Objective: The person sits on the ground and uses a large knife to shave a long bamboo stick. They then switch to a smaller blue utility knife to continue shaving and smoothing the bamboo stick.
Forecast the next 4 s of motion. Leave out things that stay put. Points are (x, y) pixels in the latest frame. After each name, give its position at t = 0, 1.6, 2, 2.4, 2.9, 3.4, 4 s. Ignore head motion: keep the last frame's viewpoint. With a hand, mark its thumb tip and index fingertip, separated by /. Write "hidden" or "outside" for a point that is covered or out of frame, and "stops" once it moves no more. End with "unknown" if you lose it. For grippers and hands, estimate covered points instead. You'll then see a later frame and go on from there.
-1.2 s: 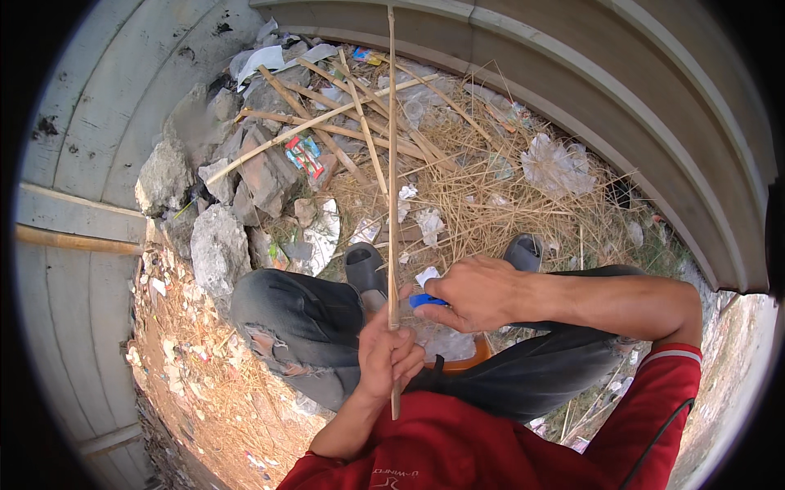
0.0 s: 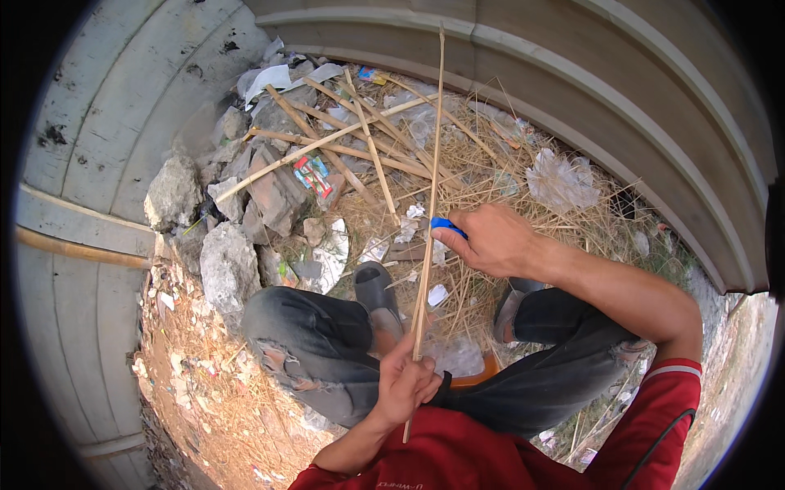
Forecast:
long bamboo stick: (429, 239) (415, 230) (435, 251) (494, 282) (437, 226) (412, 211) (418, 229)
blue utility knife: (451, 228) (439, 313) (458, 226) (567, 132) (461, 239) (444, 305) (442, 303)
left hand: (429, 363)/(433, 316) (425, 330)/(421, 289) (426, 372)/(429, 329) (414, 432)/(427, 394) (436, 353)/(429, 306) (429, 325)/(411, 282) (429, 336)/(416, 295)
right hand: (437, 245)/(460, 245) (430, 325)/(449, 314) (447, 226)/(476, 235) (552, 118)/(563, 142) (451, 248)/(471, 249) (438, 320)/(461, 308) (432, 311)/(451, 298)

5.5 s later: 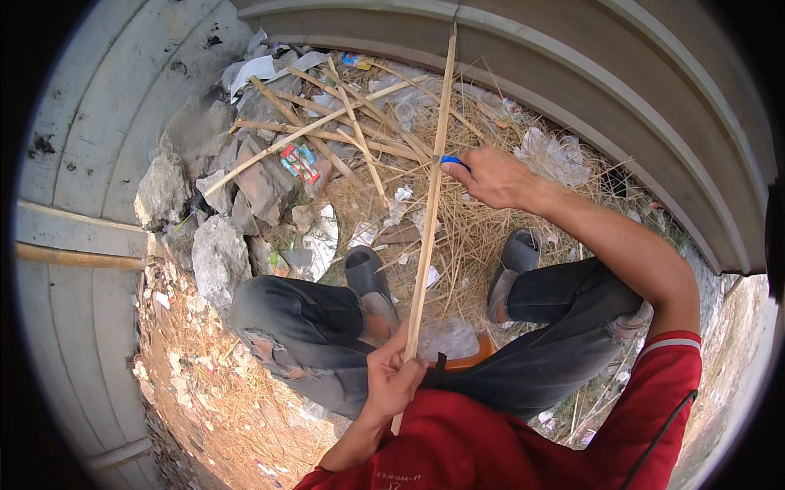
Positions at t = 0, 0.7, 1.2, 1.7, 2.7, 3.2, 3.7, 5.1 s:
long bamboo stick: (429, 230) (481, 226) (460, 205) (424, 201) (403, 220) (366, 204) (365, 201) (333, 192)
blue utility knife: (457, 163) (546, 91) (512, 95) (457, 126) (522, 72) (507, 137) (506, 141) (417, 245)
left hand: (417, 358)/(413, 312) (414, 410)/(414, 374) (422, 347)/(418, 294) (410, 273)/(411, 235) (392, 308)/(391, 271) (375, 273)/(366, 240) (385, 275)/(370, 240) (399, 224)/(354, 198)
right hand: (441, 180)/(468, 190) (530, 78)/(532, 102) (483, 91)/(493, 107) (449, 137)/(462, 161) (525, 63)/(536, 98) (539, 56)/(494, 147) (514, 75)/(491, 160) (401, 176)/(367, 237)

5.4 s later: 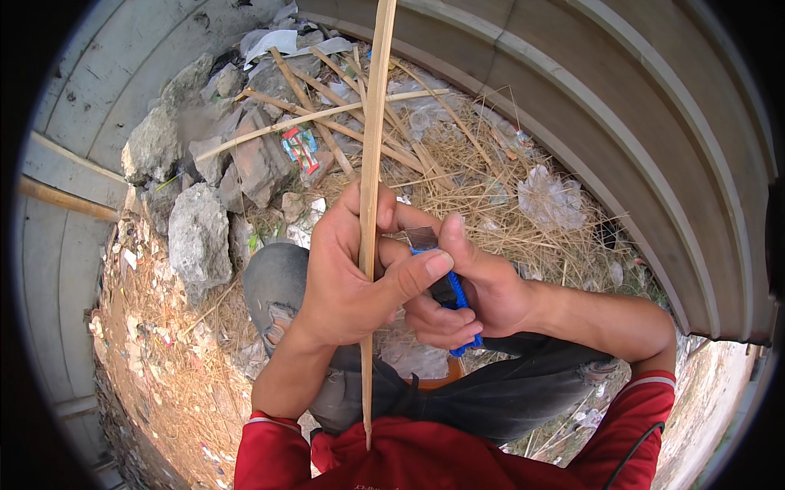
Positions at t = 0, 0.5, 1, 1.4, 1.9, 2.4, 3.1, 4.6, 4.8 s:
long bamboo stick: (368, 202) (364, 202) (359, 202) (358, 202) (359, 200) (360, 199) (363, 200) (342, 187) (352, 192)
blue utility knife: (446, 284) (447, 291) (441, 291) (440, 290) (437, 293) (438, 291) (437, 293) (474, 189) (488, 184)
left hand: (438, 259)/(391, 215) (437, 265)/(387, 213) (420, 265)/(380, 215) (424, 269)/(378, 217) (419, 265)/(377, 212) (426, 264)/(380, 214) (420, 270)/(380, 212) (375, 226)/(363, 214) (380, 236)/(370, 224)
right hand: (446, 209)/(370, 263) (441, 210)/(369, 245) (428, 225)/(366, 240) (428, 226)/(368, 255) (423, 234)/(405, 296) (427, 225)/(407, 299) (427, 223)/(425, 312) (430, 210)/(442, 225) (441, 203)/(468, 224)

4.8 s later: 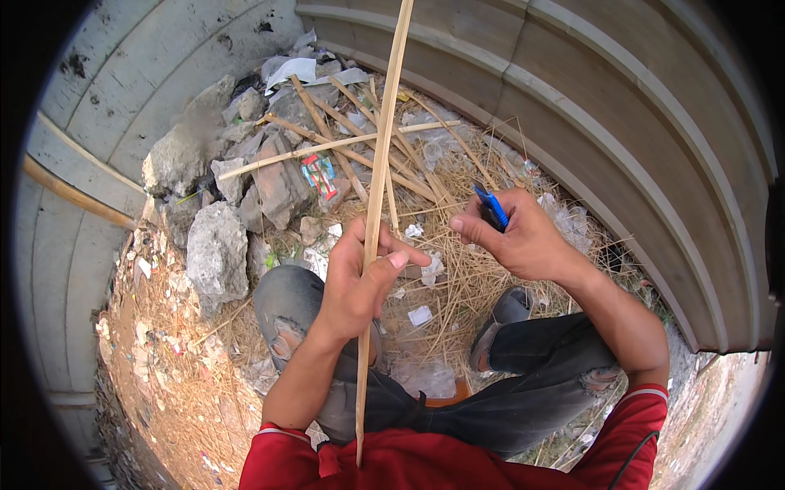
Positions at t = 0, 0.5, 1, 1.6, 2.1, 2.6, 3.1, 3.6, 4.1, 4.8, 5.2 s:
long bamboo stick: (374, 214) (415, 221) (422, 229) (428, 244) (435, 276) (427, 282) (409, 278) (423, 287) (448, 286) (437, 259) (423, 254)
blue utility knife: (492, 209) (439, 249) (437, 260) (455, 242) (545, 163) (548, 160) (526, 165) (540, 171) (584, 155) (510, 193) (483, 203)
left hand: (398, 253)/(389, 243) (414, 263)/(420, 264) (414, 273)/(413, 284) (398, 294)/(397, 315) (406, 312)/(396, 330) (398, 313)/(390, 333) (363, 319)/(362, 344) (370, 329)/(368, 352) (381, 342)/(378, 362) (399, 305)/(409, 333) (398, 290)/(432, 290)
right hand: (450, 226)/(474, 245) (436, 264)/(455, 254) (432, 267)/(455, 255) (459, 235)/(474, 229) (542, 161)/(548, 167) (543, 164)/(554, 168) (519, 150)/(530, 180) (529, 180)/(533, 163) (564, 142)/(558, 158) (474, 184)/(475, 200) (463, 211)/(472, 220)

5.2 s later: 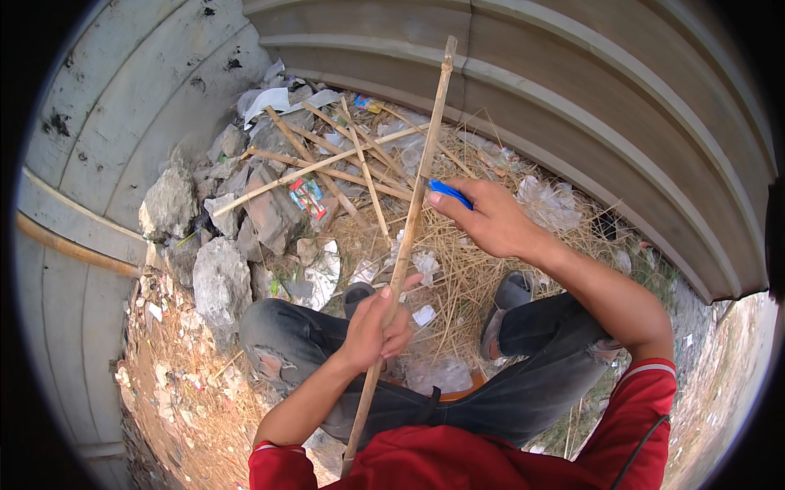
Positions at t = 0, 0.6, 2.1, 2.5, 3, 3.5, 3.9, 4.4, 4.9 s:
long bamboo stick: (405, 251) (399, 260) (407, 269) (423, 264) (405, 253) (404, 261) (415, 267) (421, 274) (426, 282)
blue utility knife: (450, 194) (418, 276) (436, 243) (531, 122) (420, 276) (452, 184) (480, 172) (505, 155) (521, 143)
left hand: (386, 287)/(420, 284) (383, 300)/(406, 293) (384, 316)/(405, 309) (389, 324)/(408, 313) (392, 298)/(404, 286) (386, 312)/(402, 307) (391, 322)/(403, 316) (396, 323)/(408, 321) (396, 329)/(410, 325)
right hand: (431, 204)/(445, 212) (416, 265)/(438, 264) (432, 238)/(453, 239) (526, 122)/(535, 147) (416, 275)/(437, 272) (444, 194)/(463, 201) (470, 175)/(486, 182) (496, 157)/(509, 158) (501, 151)/(513, 146)

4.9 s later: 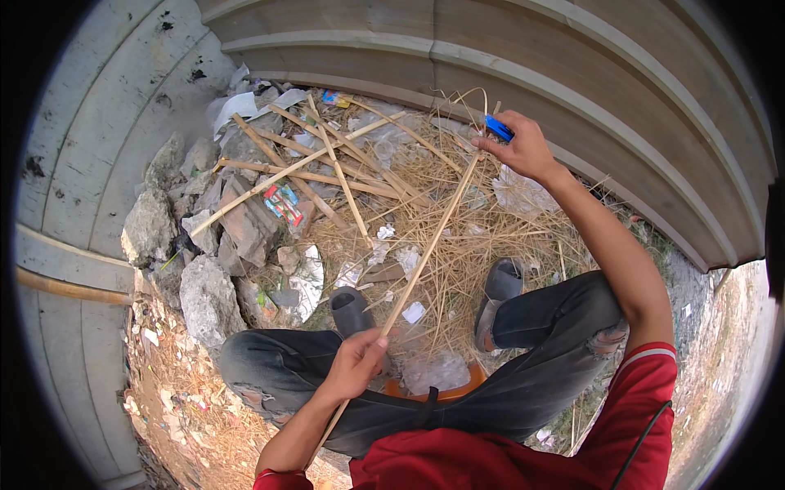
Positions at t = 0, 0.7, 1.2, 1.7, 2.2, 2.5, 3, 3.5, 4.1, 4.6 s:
long bamboo stick: (410, 287) (413, 275) (386, 259) (366, 265) (372, 274) (390, 281) (409, 276) (407, 261) (376, 267) (375, 279)
blue utility knife: (499, 129) (525, 122) (417, 209) (396, 218) (409, 200) (456, 148) (522, 115) (479, 143) (401, 282) (399, 245)
left hand: (383, 340)/(397, 332) (378, 334)/(408, 339) (381, 320)/(390, 301) (372, 317)/(370, 294) (377, 323)/(372, 298) (391, 332)/(391, 310) (390, 350)/(391, 324) (394, 340)/(393, 311) (383, 321)/(377, 292) (382, 325)/(375, 300)
right hand: (478, 139)/(490, 131) (501, 103)/(500, 116) (409, 220)/(423, 211) (387, 244)/(399, 233) (402, 214)/(411, 204) (452, 143)/(462, 143) (510, 118)/(516, 132) (448, 141)/(455, 159) (398, 289)/(416, 275) (393, 255)/(413, 247)

